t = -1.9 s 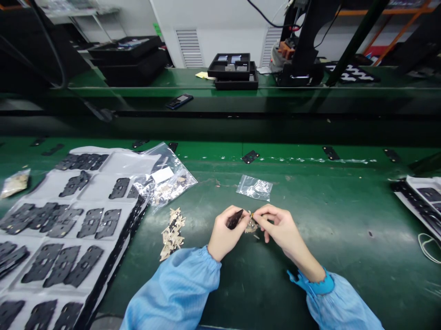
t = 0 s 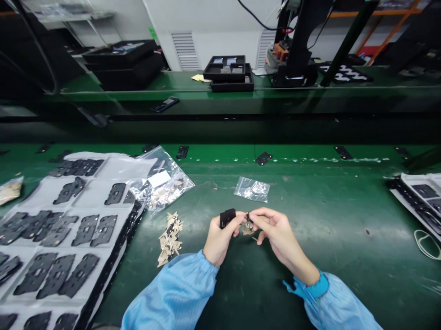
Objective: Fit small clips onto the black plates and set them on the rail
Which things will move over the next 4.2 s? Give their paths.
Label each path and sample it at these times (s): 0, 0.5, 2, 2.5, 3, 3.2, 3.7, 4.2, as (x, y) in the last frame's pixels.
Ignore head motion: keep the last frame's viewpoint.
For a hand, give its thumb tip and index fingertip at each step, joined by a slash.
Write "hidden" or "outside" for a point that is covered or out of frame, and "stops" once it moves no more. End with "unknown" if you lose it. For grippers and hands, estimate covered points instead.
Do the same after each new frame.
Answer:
black plastic plate: (227, 218) (225, 219) (231, 209) (232, 211) (234, 215) stops
left hand: (243, 214)/(246, 215) (228, 212)/(231, 214) (234, 210)/(232, 203) (235, 210)/(232, 202) (238, 211)/(237, 204) stops
right hand: (252, 216)/(249, 215) (251, 219)/(250, 222) (250, 219)/(245, 234) (252, 218)/(243, 220) (247, 223)/(245, 224) (245, 223)/(245, 224) (244, 222)/(245, 224) (247, 220)/(245, 224)

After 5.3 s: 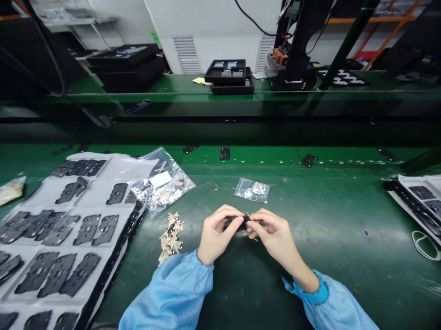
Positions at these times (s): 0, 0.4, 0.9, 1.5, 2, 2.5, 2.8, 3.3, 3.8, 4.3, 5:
black plastic plate: (238, 222) (242, 219) (241, 218) (275, 166) (284, 152) (300, 158) stops
black plastic plate: (190, 148) (190, 148) (190, 148) (190, 148) (205, 145) (208, 143) (238, 179) (241, 240) (129, 244) (136, 246) (124, 262)
left hand: (242, 220)/(245, 217) (243, 224)/(248, 223) (244, 225)/(251, 223) (253, 230)/(260, 212) (207, 149)/(203, 146) (210, 149)/(207, 148) (226, 177)/(231, 177) (238, 226)/(237, 192) (161, 226)/(163, 228) (167, 234)/(164, 236) (170, 236)/(173, 239)
right hand: (249, 223)/(246, 223) (256, 223)/(244, 223) (261, 227)/(247, 222) (260, 210)/(251, 214) (290, 162)/(284, 158) (267, 237)/(268, 212) (264, 222)/(254, 217) (253, 223)/(248, 219) (249, 222)/(245, 223) (247, 224)/(243, 225) (239, 229)/(237, 229)

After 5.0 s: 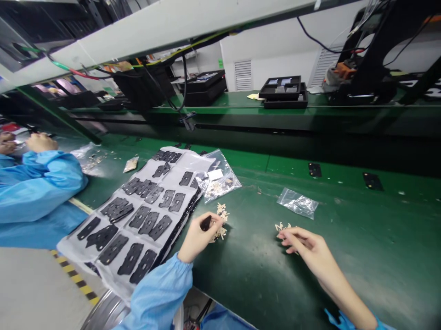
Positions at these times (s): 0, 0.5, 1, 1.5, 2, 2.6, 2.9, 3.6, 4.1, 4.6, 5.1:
black plastic plate: (206, 223) (285, 226) (289, 222) (285, 221) (283, 220) (282, 221) (283, 222) (277, 217) (284, 226) (291, 231) (284, 220)
left hand: (222, 221)/(223, 224) (299, 233)/(296, 238) (293, 234)/(295, 240) (290, 235)/(294, 242) (288, 233)/(290, 237) (288, 235)/(290, 238) (291, 232)/(291, 236) (282, 224)/(286, 229) (283, 231)/(282, 236) (293, 237)/(300, 236) (292, 227)/(296, 231)
right hand: (284, 234)/(280, 235) (301, 233)/(298, 227) (301, 233)/(295, 233) (298, 236)/(293, 237) (302, 232)/(301, 235) (298, 232)/(293, 230) (296, 233)/(295, 236) (305, 230)/(303, 233) (307, 227)/(306, 231) (299, 231)/(298, 235) (304, 230)/(300, 229)

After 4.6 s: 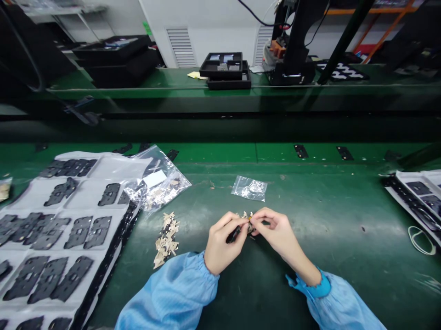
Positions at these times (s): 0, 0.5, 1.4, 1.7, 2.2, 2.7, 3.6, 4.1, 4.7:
black plastic plate: (233, 235) (225, 222) (221, 215) (228, 208) (231, 209) (231, 210) (233, 211) (235, 213) (235, 215)
left hand: (246, 228)/(252, 224) (244, 218)/(248, 220) (228, 214)/(227, 210) (231, 207)/(229, 200) (234, 210)/(232, 202) (234, 210)/(232, 202) (236, 212)/(234, 203) stops
right hand: (251, 220)/(251, 223) (254, 218)/(252, 217) (253, 222)/(245, 223) (253, 219)/(241, 223) (254, 217)/(242, 220) (255, 216)/(243, 220) (257, 214)/(248, 218) (248, 221)/(248, 223) (247, 222)/(249, 217)

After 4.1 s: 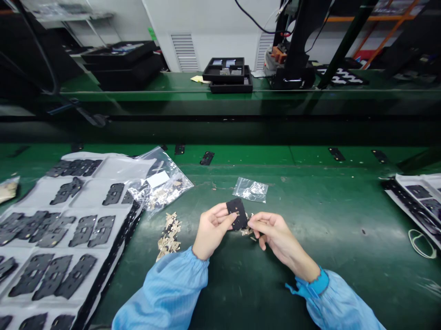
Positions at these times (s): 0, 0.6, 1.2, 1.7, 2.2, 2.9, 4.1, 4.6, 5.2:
black plastic plate: (236, 214) (237, 215) (251, 223) (251, 226) (251, 226) (255, 223) (237, 216) (238, 217) (241, 219)
left hand: (239, 214)/(237, 205) (236, 213)/(237, 206) (256, 235)/(256, 230) (259, 238)/(258, 241) (259, 237)/(258, 242) (246, 218)/(253, 219) (243, 216)/(235, 218) (242, 217)/(236, 216) (240, 220)/(237, 217)
right hand: (249, 221)/(249, 224) (248, 223)/(250, 218) (257, 214)/(257, 217) (255, 219)/(255, 221) (255, 219)/(255, 220) (259, 215)/(259, 217) (251, 219)/(252, 222) (252, 220)/(253, 225) (252, 228)/(253, 226)

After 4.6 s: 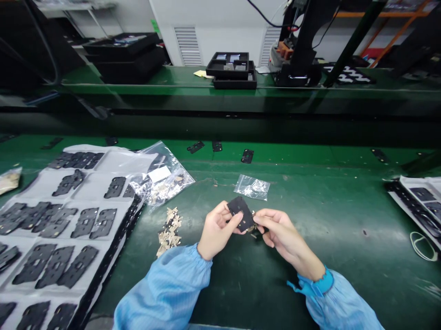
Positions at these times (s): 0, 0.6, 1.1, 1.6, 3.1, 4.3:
black plastic plate: (240, 214) (245, 216) (245, 211) (241, 219) (308, 153) (331, 157)
black plastic plate: (196, 147) (196, 147) (196, 147) (196, 147) (196, 147) (224, 145)
black plastic plate: (217, 146) (217, 146) (217, 146) (217, 146) (217, 146) (244, 144)
left hand: (244, 214)/(238, 213) (242, 217)/(238, 214) (241, 213)/(242, 208) (244, 221)/(248, 220) (233, 208)/(241, 203) (223, 141)/(225, 148)
right hand: (254, 218)/(254, 222) (254, 225)/(254, 223) (253, 220)/(252, 215) (257, 223)/(247, 225) (314, 161)/(309, 161) (245, 154)/(250, 155)

